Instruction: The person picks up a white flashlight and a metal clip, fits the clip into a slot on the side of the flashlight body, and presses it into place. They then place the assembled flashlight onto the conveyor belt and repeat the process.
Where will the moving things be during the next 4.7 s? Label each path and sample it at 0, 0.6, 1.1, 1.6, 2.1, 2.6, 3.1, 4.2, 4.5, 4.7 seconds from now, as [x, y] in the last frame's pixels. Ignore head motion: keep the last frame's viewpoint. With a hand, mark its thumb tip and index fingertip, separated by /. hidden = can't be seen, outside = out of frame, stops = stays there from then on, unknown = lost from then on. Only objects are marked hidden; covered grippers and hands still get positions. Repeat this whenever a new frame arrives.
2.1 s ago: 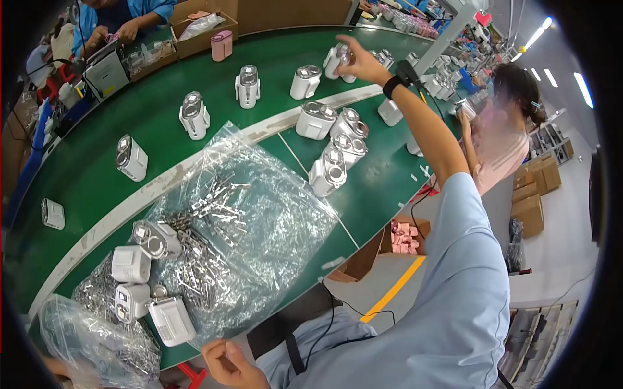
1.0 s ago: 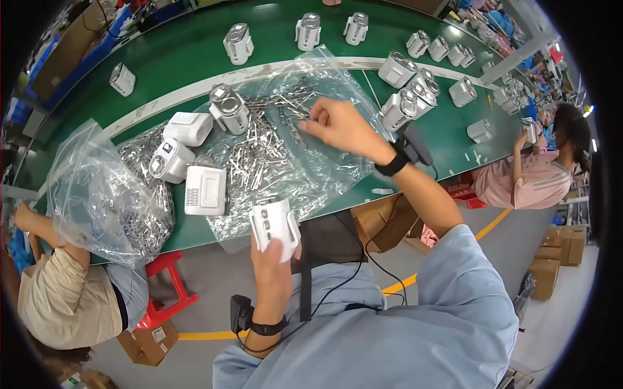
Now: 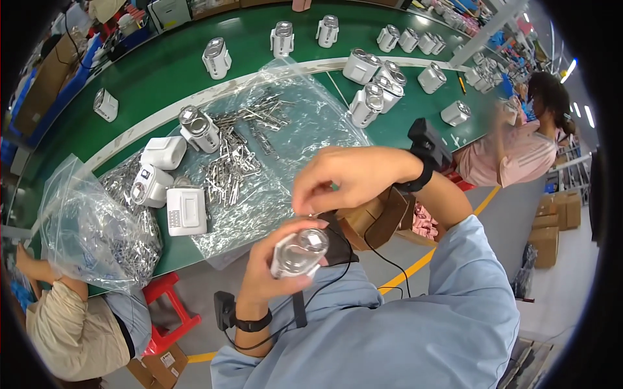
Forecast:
white flashlight: [298, 253] [283, 233] [286, 231] [283, 233] [281, 224] [294, 234] [293, 248] [282, 257] [315, 208] [342, 165]
metal clip: [311, 214] [301, 193] [289, 224] [285, 228] [281, 232] hidden hidden hidden hidden hidden
left hand: [313, 281]/[317, 219] [273, 218]/[281, 191] [272, 223]/[270, 197] [287, 228]/[268, 199] [274, 215]/[255, 202] [289, 242]/[258, 231] [300, 253]/[267, 226] [287, 238]/[285, 252] [286, 237]/[291, 249] [285, 234]/[291, 246]
right hand: [314, 214]/[306, 216] [305, 182]/[303, 190] [291, 218]/[298, 218] [287, 228]/[310, 223] [298, 238]/[297, 219] [305, 243]/[297, 208] [308, 256]/[289, 213] [282, 230]/[271, 244] stops

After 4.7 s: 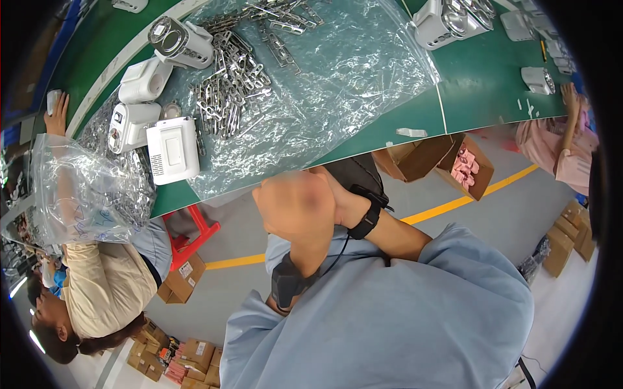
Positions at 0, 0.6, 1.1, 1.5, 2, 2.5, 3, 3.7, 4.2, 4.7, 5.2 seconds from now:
white flashlight: outside outside outside hidden [276, 187] [246, 208] [235, 195] [259, 206] [260, 206] [282, 228] [309, 266]
left hand: [299, 176]/[303, 194] [250, 178]/[245, 176] [224, 189]/[223, 193] [309, 166]/[273, 139] [272, 191]/[251, 141] [235, 207]/[232, 165] [223, 171]/[228, 139] [263, 163]/[263, 143] [242, 190]/[226, 166] [264, 211]/[233, 178] [315, 236]/[248, 191]

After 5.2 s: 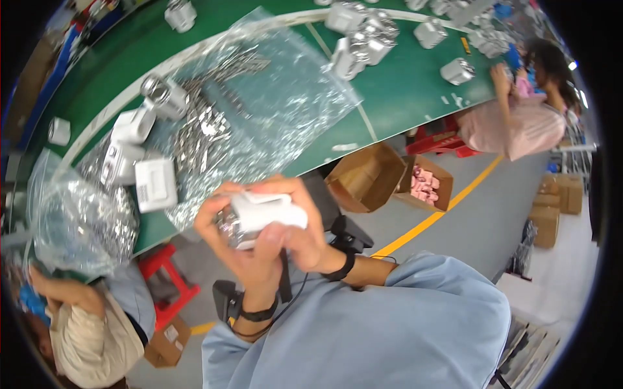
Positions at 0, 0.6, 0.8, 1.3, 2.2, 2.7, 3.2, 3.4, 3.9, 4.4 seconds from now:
white flashlight: [261, 218] [259, 218] [256, 214] [258, 193] outside stops
white flashlight: outside outside outside outside outside outside [230, 198] [219, 218] [210, 220] [218, 213]
metal clip: hidden hidden hidden hidden hidden hidden hidden hidden [254, 66] [220, 133]
left hand: [272, 225]/[217, 197] [268, 218]/[245, 218] [268, 215]/[252, 217] [256, 216]/[249, 228] [206, 206]/[205, 212] [268, 182]/[249, 172] [259, 210]/[227, 162] [233, 227]/[207, 182] [221, 227]/[203, 185] [221, 229]/[211, 174]
right hand: [276, 232]/[254, 189] [273, 203]/[257, 220] [266, 196]/[249, 213] [274, 207]/[253, 225] [383, 3]/outside outside [260, 56]/[272, 52] [261, 59]/[271, 53] [252, 59]/[257, 62] [242, 142]/[237, 138]

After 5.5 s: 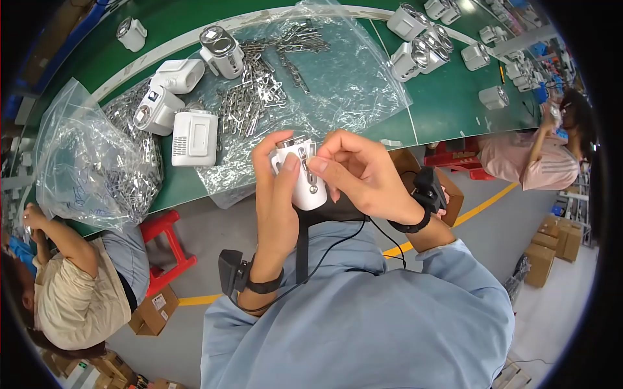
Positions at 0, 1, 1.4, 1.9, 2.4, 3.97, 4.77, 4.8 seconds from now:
white flashlight: [301, 173] [292, 167] [306, 186] [324, 202] [314, 211] [462, 36] outside outside
white flashlight: [436, 7] [436, 7] [436, 7] [436, 7] [436, 7] [436, 7] [477, 33] [474, 28]
left hand: [287, 156]/[284, 131] [298, 164]/[263, 149] [317, 195]/[278, 173] [330, 219]/[291, 179] [319, 220]/[275, 185] [292, 172]/[285, 173] [268, 164]/[263, 164] [278, 159]/[274, 158]
right hand: [316, 167]/[318, 170] [308, 180]/[301, 147] [330, 191]/[313, 156] [338, 222]/[328, 164] [321, 219]/[314, 177] [466, 56]/[455, 6] [467, 17]/[478, 14] [467, 15]/[477, 14]

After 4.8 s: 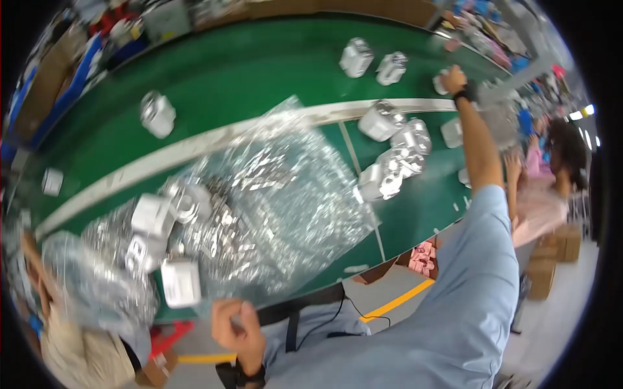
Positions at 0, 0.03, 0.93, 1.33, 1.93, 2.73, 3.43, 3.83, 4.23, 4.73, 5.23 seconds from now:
white flashlight: [443, 83] [439, 80] [238, 333] [251, 382] [290, 364] [274, 345] [271, 337] [278, 326] [275, 317] [326, 334] [348, 80]
metal clip: hidden hidden [270, 219] [264, 333] [283, 312] [286, 328] hidden hidden hidden hidden hidden
left hand: [244, 311]/[241, 312] [252, 308]/[248, 309] [250, 338]/[214, 302] outside/[268, 345] [293, 383]/[297, 328] [275, 327]/[259, 308] [266, 325]/[244, 314] [272, 326]/[249, 324] [279, 316]/[273, 321] [268, 327]/[265, 334] [242, 315]/[241, 318]
right hand: [431, 69]/[442, 61] [431, 67]/[441, 62] [263, 209]/[273, 205] [288, 326]/[276, 326] [293, 315]/[290, 310] [290, 333]/[297, 327] [282, 336]/[273, 309] [289, 302]/[269, 314] [273, 288]/[261, 302] [342, 333]/[293, 302] [339, 88]/[338, 51]

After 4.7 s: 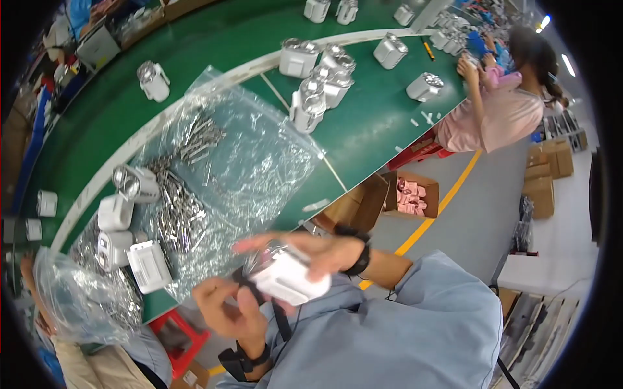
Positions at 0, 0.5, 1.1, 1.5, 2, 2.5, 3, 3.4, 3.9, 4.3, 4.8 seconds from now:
white flashlight: [287, 274] [275, 27] [290, 24] stops
white flashlight: [316, 9] [316, 9] [336, 2] [254, 265] [210, 276] [221, 262] [220, 260] [230, 282] [254, 282] [254, 283] [187, 57]
metal clip: hidden hidden hidden hidden [195, 166] [214, 262] [224, 268] hidden hidden hidden hidden
left hand: [231, 282]/[232, 291] [210, 278]/[211, 282] [256, 252]/[225, 241] [268, 281]/[230, 234] [200, 291]/[184, 257] [197, 264]/[192, 243] [206, 260]/[188, 252] [225, 290]/[200, 285] [254, 276]/[233, 273] [234, 283]/[219, 279] [219, 291]/[211, 285]
right hand: [309, 272]/[247, 244] [273, 40]/[265, 9] [326, 0]/outside [217, 174]/[217, 155] [204, 171]/[211, 170] [219, 268]/[224, 261] [231, 274]/[223, 255] [244, 276]/[225, 268] [244, 253]/[235, 272] [258, 261]/[243, 285] [178, 74]/[182, 34]

